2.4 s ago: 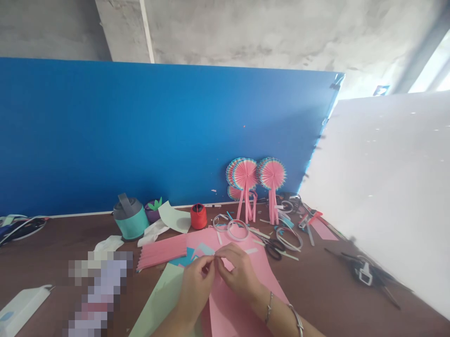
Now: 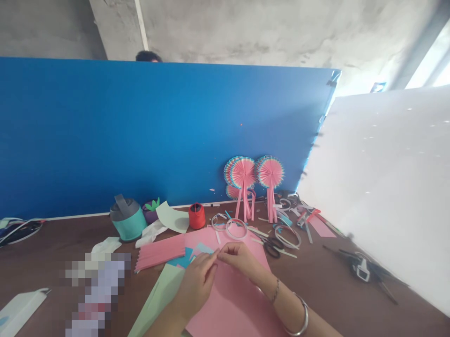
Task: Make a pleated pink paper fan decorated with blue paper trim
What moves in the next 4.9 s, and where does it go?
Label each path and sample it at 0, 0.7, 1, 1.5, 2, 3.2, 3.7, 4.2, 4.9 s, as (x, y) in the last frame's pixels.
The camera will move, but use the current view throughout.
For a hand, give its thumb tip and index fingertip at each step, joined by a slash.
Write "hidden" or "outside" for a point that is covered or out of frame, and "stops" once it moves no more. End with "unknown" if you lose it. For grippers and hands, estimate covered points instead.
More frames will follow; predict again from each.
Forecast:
pink paper sheet: (226, 301) (223, 305) (225, 306) (225, 306) (227, 302) (234, 294) (231, 304) stops
long blue paper strip: hidden hidden hidden hidden hidden (216, 253) (210, 254) (205, 253) (211, 263)
left hand: (213, 265)/(223, 252) (215, 263)/(222, 262) (214, 261)/(218, 273) (214, 264)/(218, 273) (213, 260)/(215, 264) (203, 267)/(206, 274) (207, 253)/(207, 256) (198, 250)/(198, 257) (194, 260)/(196, 265)
right hand: (217, 254)/(219, 261) (220, 256)/(218, 257) (218, 252)/(221, 261) (215, 261)/(218, 262) (226, 260)/(220, 260) (237, 202)/(234, 196) (225, 255)/(214, 239) (225, 260)/(222, 262) (230, 263)/(235, 266)

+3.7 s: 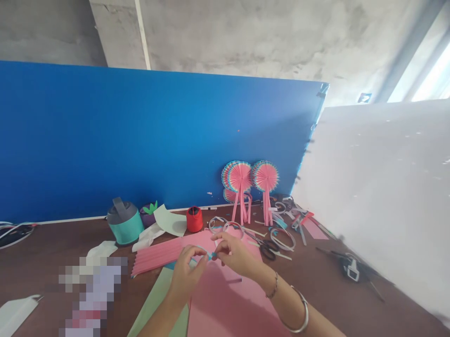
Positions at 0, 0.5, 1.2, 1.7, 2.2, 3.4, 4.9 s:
long blue paper strip: (209, 256) (204, 255) (209, 266) (209, 266) (210, 266) (209, 266) (214, 266)
left hand: (205, 256)/(205, 258) (197, 252)/(197, 259) (192, 263)/(194, 268) (190, 264)/(193, 269) stops
right hand: (223, 257)/(212, 242) (223, 262)/(220, 264) (228, 265)/(233, 268) (227, 264)/(230, 269) (230, 266)/(229, 270) (229, 265)/(230, 269) (238, 265)/(242, 265)

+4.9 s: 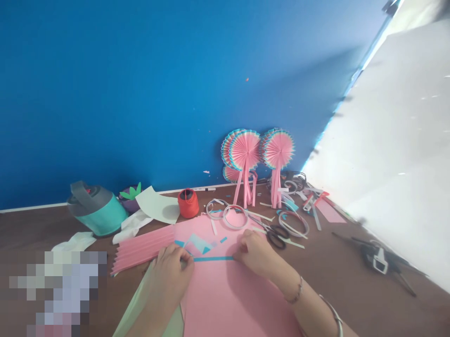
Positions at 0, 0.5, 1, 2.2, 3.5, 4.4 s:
pink paper sheet: (226, 301) (226, 301) (224, 303) (199, 309) stops
long blue paper strip: (212, 258) (216, 259) (217, 261) (187, 256) (194, 252) (193, 252)
left hand: (184, 260)/(186, 266) (183, 258)/(184, 265) (189, 257)/(195, 253) (210, 272)/(214, 275) (209, 273)/(215, 279) (204, 272)/(210, 277)
right hand: (240, 255)/(245, 257) (253, 244)/(261, 250) (252, 260)/(249, 260) (218, 274)/(217, 259) (220, 274)/(214, 267) (221, 272)/(215, 263)

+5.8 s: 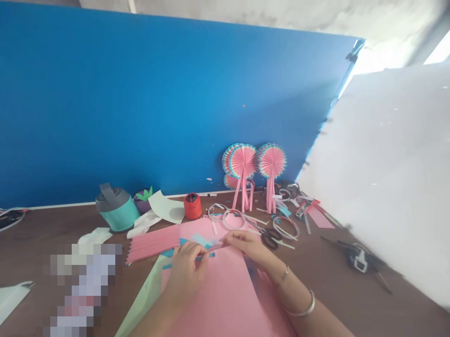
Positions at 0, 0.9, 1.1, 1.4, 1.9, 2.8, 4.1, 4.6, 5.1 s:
left hand: (204, 254)/(205, 262) (205, 257)/(209, 264) (207, 258)/(210, 263) (204, 258)/(210, 259) (212, 278)/(223, 280) (208, 260)/(209, 266) (205, 254)/(202, 262) (199, 250)/(197, 257) (193, 246)/(193, 254)
right hand: (228, 237)/(224, 240) (223, 257)/(219, 260) (226, 261)/(220, 261) (227, 258)/(224, 260) (229, 259)/(223, 260) (232, 261)/(220, 261) stops

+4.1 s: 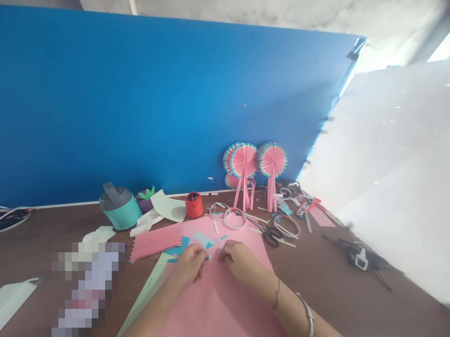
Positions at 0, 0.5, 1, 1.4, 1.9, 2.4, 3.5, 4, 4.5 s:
pink paper sheet: (207, 300) (207, 298) (207, 298) (207, 298) (209, 292) (202, 296) (201, 288) stops
long blue paper strip: (190, 259) (189, 262) hidden hidden hidden hidden (192, 250) stops
left hand: (207, 252)/(204, 259) (201, 248)/(199, 255) (195, 244)/(195, 251) (194, 244)/(196, 253) (198, 241)/(200, 252) (205, 280)/(214, 277) (210, 283)/(215, 273) (212, 281)/(214, 271) (214, 284)/(216, 265)
right hand: (232, 259)/(220, 263) (234, 261)/(221, 263) (234, 260)/(221, 261) (236, 261)/(224, 262) (232, 249)/(224, 247) (218, 256)/(216, 251) (215, 255)/(210, 251) (217, 255)/(211, 251) (223, 254)/(211, 252)

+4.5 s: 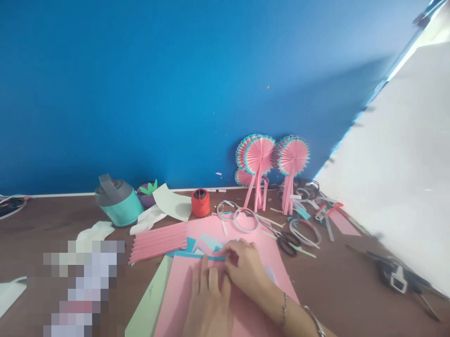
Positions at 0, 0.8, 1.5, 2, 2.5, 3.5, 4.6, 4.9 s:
left hand: (223, 295)/(225, 273) (219, 298)/(222, 274) (222, 296)/(226, 271) (218, 296)/(224, 273) (218, 298)/(225, 273) (216, 298)/(228, 273) (227, 291)/(237, 281) (228, 290)/(238, 284)
right hand: (234, 262)/(220, 259) (236, 263)/(226, 259) (234, 265)/(226, 251) (234, 255)/(232, 251) (234, 254)/(234, 247) (287, 216)/(282, 223) (296, 221)/(289, 220) (288, 211)/(280, 209)

